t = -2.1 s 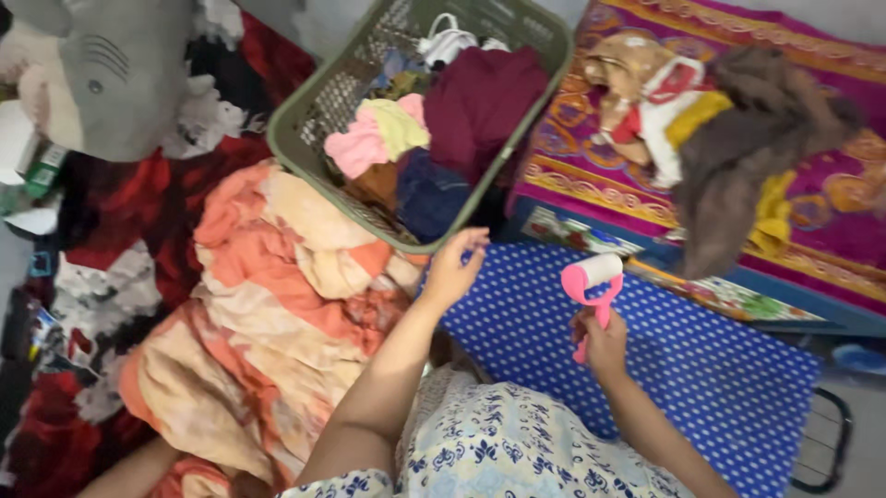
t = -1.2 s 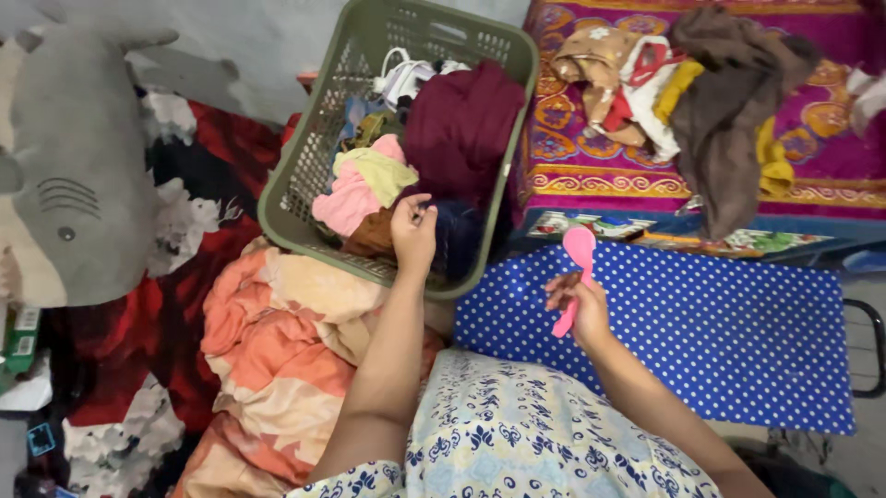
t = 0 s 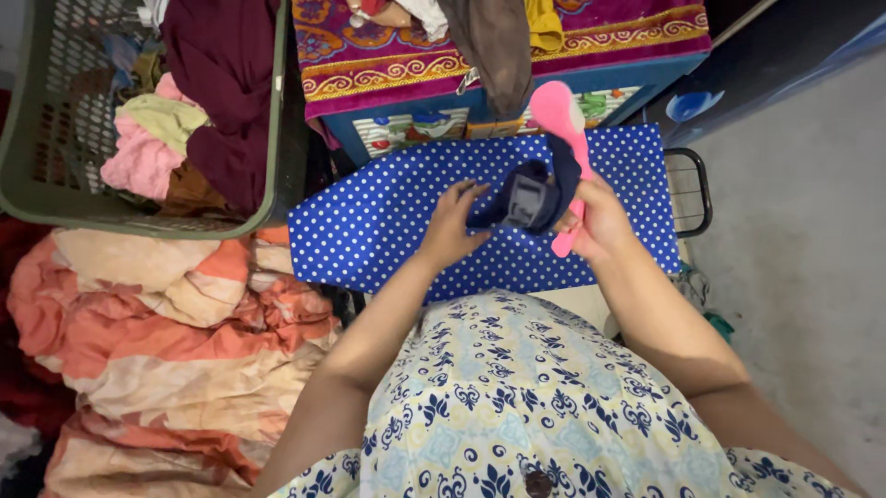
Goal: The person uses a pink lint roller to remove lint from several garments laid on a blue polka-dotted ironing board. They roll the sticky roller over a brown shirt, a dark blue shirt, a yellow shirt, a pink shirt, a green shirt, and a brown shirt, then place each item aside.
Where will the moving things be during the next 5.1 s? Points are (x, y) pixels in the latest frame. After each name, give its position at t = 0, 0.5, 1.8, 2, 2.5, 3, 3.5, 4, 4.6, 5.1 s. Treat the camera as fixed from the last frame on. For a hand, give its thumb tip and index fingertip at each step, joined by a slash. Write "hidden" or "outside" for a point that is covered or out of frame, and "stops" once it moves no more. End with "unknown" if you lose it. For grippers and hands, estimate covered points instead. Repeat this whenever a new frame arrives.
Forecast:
pink lint roller: (565, 138) (620, 158) (534, 128) (573, 112) (684, 147) (714, 97) (538, 120) (684, 116) (670, 126) (625, 203)
navy blue boxer shorts: (527, 196) (485, 218) (491, 206) (498, 202) (497, 208) (519, 100) (469, 164) (521, 184) (496, 192) (474, 194)
left hand: (484, 237)/(482, 193) (443, 217)/(466, 199) (502, 216)/(503, 195) (461, 194)/(478, 168) (355, 204)/(364, 186) (354, 156)/(359, 152) (497, 180)/(502, 170) (422, 174)/(425, 164) (351, 146)/(367, 135) (370, 260)/(375, 244)
right hand: (571, 187)/(562, 187) (594, 194)/(594, 169) (510, 180)/(522, 144) (542, 179)/(549, 126) (647, 185)/(660, 165) (662, 121)/(674, 110) (513, 170)/(535, 160) (642, 148)/(648, 142) (621, 155)/(642, 138) (598, 233)/(611, 216)

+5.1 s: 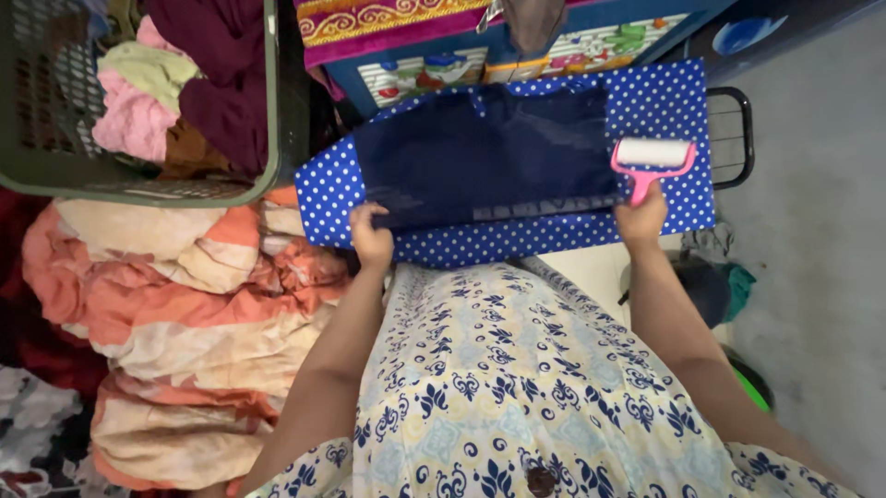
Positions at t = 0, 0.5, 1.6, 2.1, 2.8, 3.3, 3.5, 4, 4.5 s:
pink lint roller: (651, 166) (644, 174) (555, 216) (538, 175) (541, 173) (387, 184) (427, 173) (391, 222) (514, 190)
navy blue boxer shorts: (487, 156) (481, 179) (475, 183) (466, 186) (484, 193) (524, 192) (516, 187) (514, 195) (488, 198)
left hand: (377, 226)/(382, 210) (436, 217)/(407, 180) (470, 250)/(457, 192) (497, 266)/(519, 234) (407, 238)/(370, 216) (411, 256)/(404, 257) (406, 260)/(398, 258) (411, 261)/(397, 253) (402, 257)/(390, 251)
right hand: (619, 198)/(634, 181) (634, 199)/(655, 185) (560, 220)/(568, 221) (543, 185)/(555, 187) (560, 189)/(556, 175) (400, 189)/(397, 179) (440, 176)/(440, 168) (413, 225)/(405, 213) (527, 199)/(527, 184)

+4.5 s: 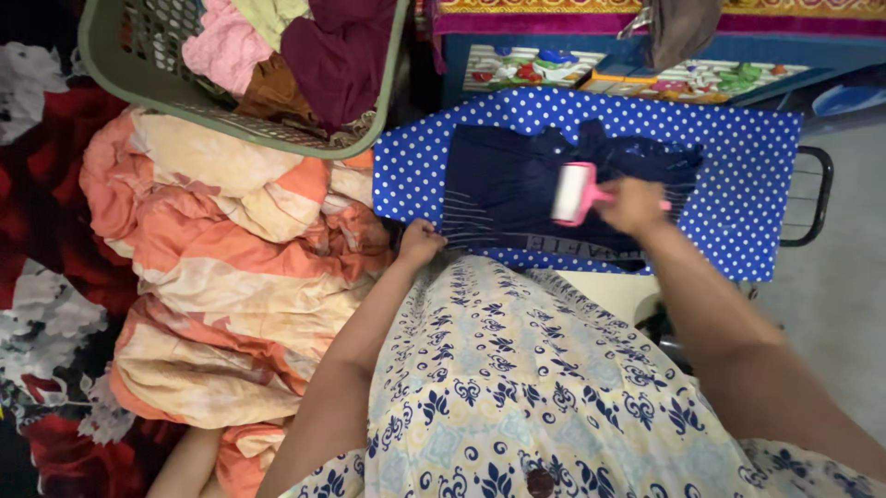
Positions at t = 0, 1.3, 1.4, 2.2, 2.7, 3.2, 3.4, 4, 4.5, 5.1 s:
pink lint roller: (581, 194) (639, 234) (671, 237) (707, 222) (622, 230) (730, 178) (817, 155) (633, 136) (482, 148) (506, 159)
navy blue boxer shorts: (547, 196) (545, 192) (547, 189) (554, 190) (570, 176) (575, 154) (605, 177) (548, 148) (577, 139) (584, 134)
left hand: (446, 238)/(436, 229) (497, 245)/(491, 191) (497, 248)/(490, 190) (482, 242)/(495, 193) (476, 209)/(478, 203) (483, 165)/(483, 169) (474, 152)/(483, 154) (465, 159)/(438, 139) (458, 164)/(454, 163) (443, 158)/(442, 152)
right hand: (594, 206)/(596, 191) (651, 250)/(655, 236) (677, 251)/(683, 238) (711, 238)/(725, 224) (637, 241)/(641, 234) (763, 201)/(761, 189) (797, 185)/(787, 169) (648, 145)/(657, 136) (499, 154)/(494, 144) (523, 161)/(523, 155)

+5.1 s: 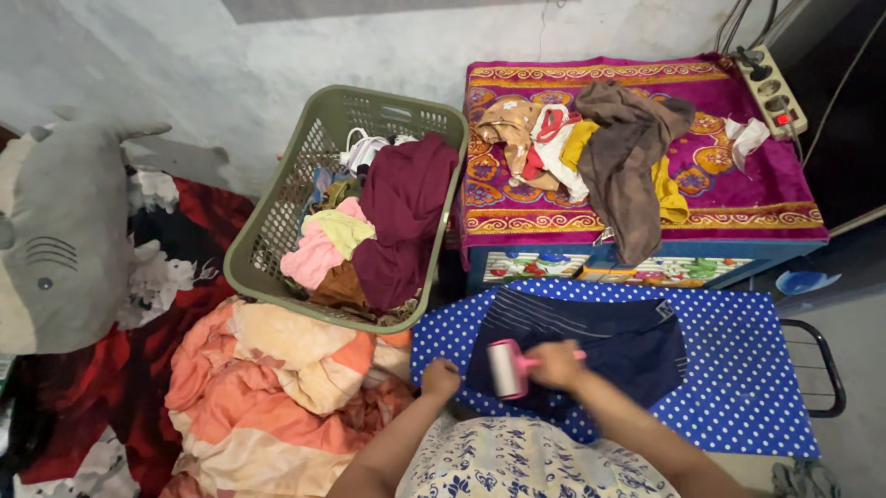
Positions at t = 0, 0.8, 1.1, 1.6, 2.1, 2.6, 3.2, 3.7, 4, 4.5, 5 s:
pink lint roller: (512, 368) (484, 370) (581, 358) (488, 336) (577, 336) (655, 357) (582, 397) (699, 414) (611, 372) (609, 233) (537, 294)
navy blue boxer shorts: (581, 346) (577, 351) (547, 357) (592, 362) (576, 376) (565, 366) (561, 365) (568, 384) (576, 385) (553, 263) (626, 174)
left hand: (456, 366)/(455, 360) (479, 356)/(465, 334) (487, 392)/(480, 365) (478, 374)/(478, 370) (488, 380)/(482, 363) (492, 388)/(477, 356) (531, 377)/(509, 347) (533, 391)/(532, 374) (544, 386)/(541, 376) (495, 333)/(504, 328) (442, 305)/(448, 298)
right hand: (527, 370)/(528, 364) (497, 373)/(499, 367) (588, 361)/(596, 352) (501, 341)/(500, 334) (584, 343)/(593, 334) (663, 360)/(675, 356) (597, 404)/(597, 394) (708, 437)/(721, 438) (606, 387)/(613, 388) (598, 257)/(602, 245) (541, 307)/(538, 305)

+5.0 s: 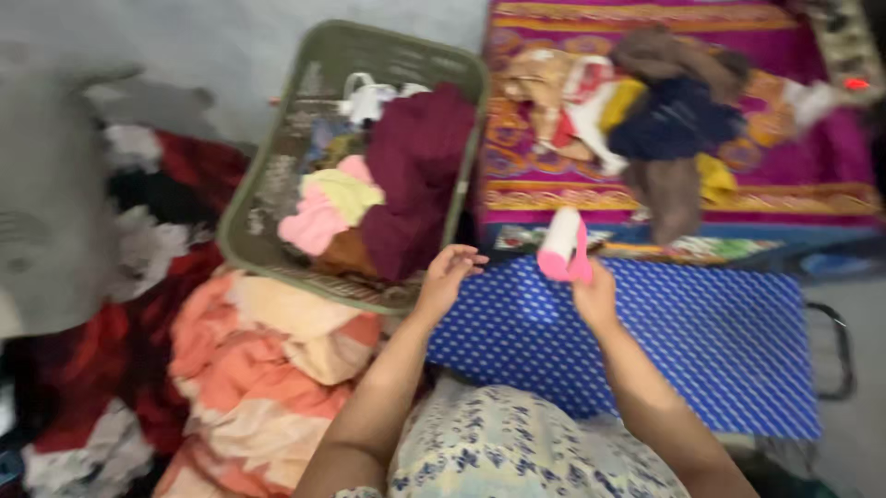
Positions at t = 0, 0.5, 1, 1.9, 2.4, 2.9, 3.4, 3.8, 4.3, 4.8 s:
pink lint roller: (568, 250) (450, 218) (432, 215) (621, 272) (781, 282) (718, 347) (662, 350) (572, 334) (550, 338) (635, 364)
pale yellow baby shirt: (345, 192) (345, 192) (352, 174) (566, 308) (657, 291) (619, 309) (605, 312) (622, 310) stops
left hand: (466, 258)/(473, 251) (400, 217)/(395, 215) (377, 190)/(366, 185) (509, 308)/(517, 274) (581, 258)/(594, 248) (547, 344)/(539, 311) (539, 359)/(532, 360) (526, 357)/(521, 351) (521, 337)/(519, 330) (574, 353)/(558, 344)
right hand: (571, 264)/(568, 262) (444, 230)/(437, 228) (427, 227)/(424, 231) (612, 321)/(604, 297) (746, 308)/(766, 307) (700, 363)/(700, 361) (683, 362)/(679, 351) (586, 342)/(588, 332) (570, 351)/(570, 340) (663, 384)/(662, 369)

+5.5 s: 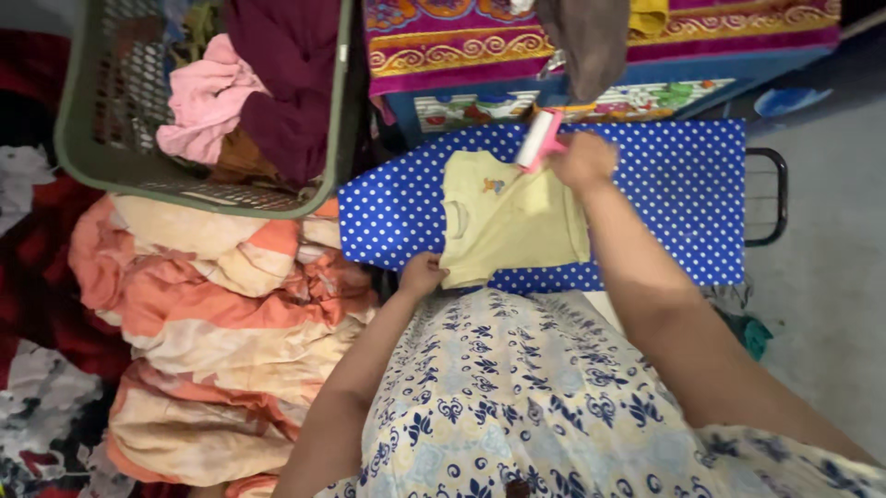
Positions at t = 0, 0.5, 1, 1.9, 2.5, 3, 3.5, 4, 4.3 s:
pink lint roller: (541, 141) (448, 184) (570, 198) (596, 232) (505, 187) (557, 195) (566, 205) (551, 261) (449, 261)
pale yellow baby shirt: (512, 219) (520, 225) (511, 224) (499, 232) (477, 249) (481, 223) (518, 158) (489, 230) (506, 224)
left hand: (449, 270)/(442, 262) (411, 244)/(411, 235) (459, 256)/(463, 234) (472, 230)/(468, 215) (448, 219)/(456, 197) (423, 201)/(420, 174) (440, 214)/(451, 204) (424, 264)/(406, 252) (427, 267)/(420, 266)
right hand: (548, 156)/(559, 144) (464, 192)/(467, 180) (577, 206)/(588, 197) (595, 255)/(597, 261) (507, 198)/(490, 206) (566, 221)/(556, 210) (591, 214)/(597, 215) (568, 274)/(572, 261) (468, 276)/(472, 257)

